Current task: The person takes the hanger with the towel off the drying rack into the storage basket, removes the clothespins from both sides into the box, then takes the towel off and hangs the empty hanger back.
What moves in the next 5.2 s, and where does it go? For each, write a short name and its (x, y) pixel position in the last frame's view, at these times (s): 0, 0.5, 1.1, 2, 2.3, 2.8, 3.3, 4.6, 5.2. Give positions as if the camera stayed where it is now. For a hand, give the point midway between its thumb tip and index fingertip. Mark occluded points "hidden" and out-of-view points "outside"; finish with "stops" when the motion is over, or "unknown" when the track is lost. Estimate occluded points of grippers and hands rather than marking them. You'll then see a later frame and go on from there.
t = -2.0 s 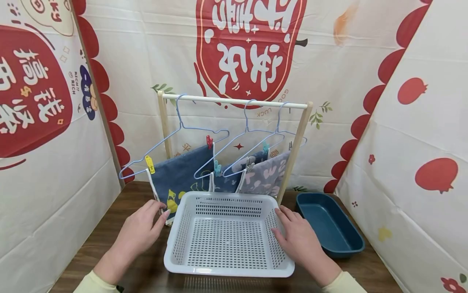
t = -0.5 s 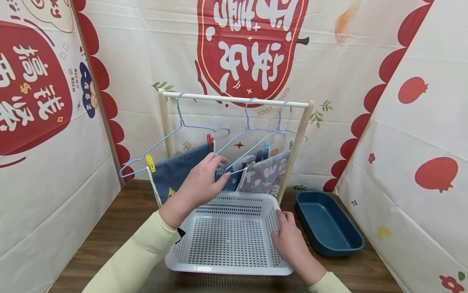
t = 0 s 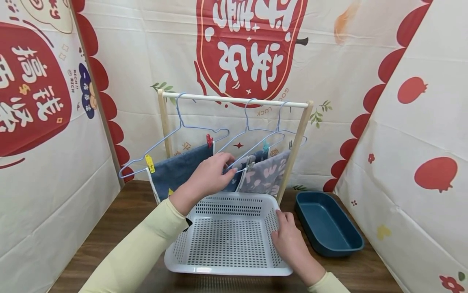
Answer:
light blue wire hanger: (276, 136) (276, 136) (276, 136) (277, 136) (276, 135) (272, 128) (270, 125) (260, 117) (250, 117)
gray towel with pink letters: (264, 175) (263, 176) (263, 177) (262, 177) (262, 177) (262, 174) (260, 173) (254, 170) (247, 171)
gray clothespin: (290, 145) (290, 146) (291, 146) (291, 148) (292, 148) (292, 143) (291, 140) (287, 135) (281, 136)
gray clothespin: (249, 163) (249, 163) (249, 163) (247, 163) (247, 162) (247, 158) (243, 155) (232, 152) (221, 152)
left hand: (244, 168) (249, 166) (252, 165) (251, 163) (251, 160) (247, 155) (243, 152) (227, 147) (215, 149)

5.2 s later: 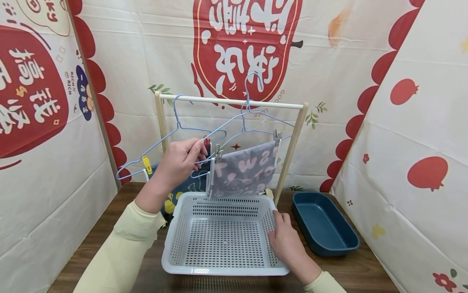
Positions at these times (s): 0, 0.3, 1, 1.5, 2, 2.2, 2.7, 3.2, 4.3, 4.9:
light blue wire hanger: (246, 118) (241, 121) (235, 127) (230, 140) (232, 150) (233, 153) (235, 164) (234, 173) (234, 180) (234, 180)
gray towel with pink letters: (244, 171) (239, 173) (237, 187) (230, 195) (229, 200) (229, 202) (231, 211) (231, 218) (232, 225) (232, 226)
gray clothespin: (276, 137) (274, 140) (273, 151) (268, 163) (265, 169) (264, 172) (266, 184) (266, 194) (267, 202) (267, 202)
gray clothespin: (218, 153) (211, 155) (200, 161) (194, 171) (197, 177) (198, 180) (200, 190) (200, 199) (201, 208) (200, 209)
left hand: (212, 150) (203, 152) (190, 156) (184, 166) (189, 175) (191, 178) (193, 186) (193, 195) (194, 203) (193, 203)
right hand: (280, 221) (280, 221) (280, 220) (280, 221) (280, 221) (279, 221) (279, 220) (280, 220) (288, 211) (280, 202)

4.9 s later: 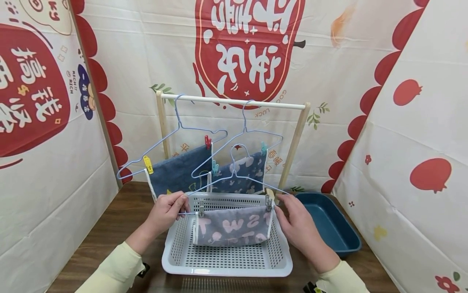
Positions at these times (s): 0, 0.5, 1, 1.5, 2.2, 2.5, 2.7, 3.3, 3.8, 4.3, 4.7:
gray clothespin: (268, 203) (270, 203) (270, 204) (270, 203) (269, 203) (270, 203) (271, 203) (273, 203) (278, 201) (285, 195) (294, 191)
right hand: (282, 203) (276, 200) (275, 198) (275, 200) (276, 205) (277, 203) (277, 203) (280, 202) (287, 198) (290, 195) (300, 191)

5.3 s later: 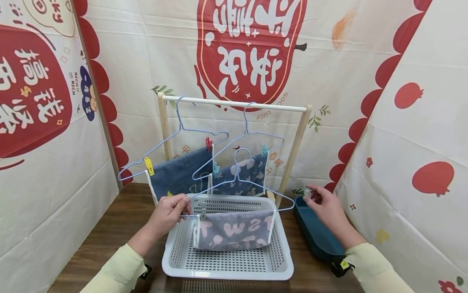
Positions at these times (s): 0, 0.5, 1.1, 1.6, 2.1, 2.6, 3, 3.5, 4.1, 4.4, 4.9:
gray clothespin: (307, 194) (307, 199) (307, 202) (303, 207) (301, 208) (301, 209) stops
right hand: (313, 192) (314, 200) (316, 204) (314, 207) (312, 209) (311, 210) (311, 211) (312, 204) (312, 186) (296, 190) (251, 210)

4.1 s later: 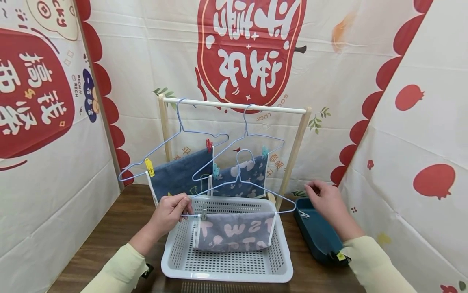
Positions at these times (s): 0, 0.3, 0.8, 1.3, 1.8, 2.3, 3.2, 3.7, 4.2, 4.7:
gray towel with pink letters: (234, 232) (234, 232) (232, 232) (227, 237) (228, 239) (227, 239) (226, 239) (227, 237) (227, 236) (228, 234)
gray clothespin: (203, 214) (204, 214) (203, 214) (203, 213) (205, 211) (205, 208) (204, 208) (205, 207) (206, 205) (215, 199)
right hand: (312, 188) (295, 192) (250, 211) (222, 213) (212, 209) (208, 206) (209, 211) (209, 212) (211, 208) (220, 202)

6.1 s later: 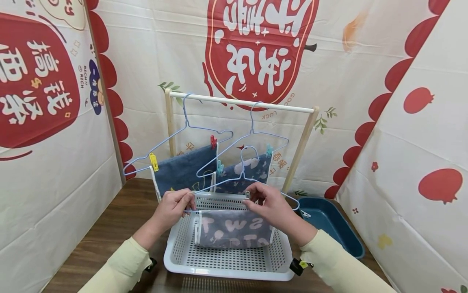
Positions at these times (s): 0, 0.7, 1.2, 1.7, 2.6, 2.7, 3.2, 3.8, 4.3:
gray clothespin: (247, 195) (266, 194) (283, 187) (299, 182) (310, 187) (310, 188) (310, 196) (308, 205) (308, 208)
right hand: (251, 200) (269, 199) (286, 191) (303, 184) (315, 188) (315, 190) (318, 199) (319, 207) (318, 209)

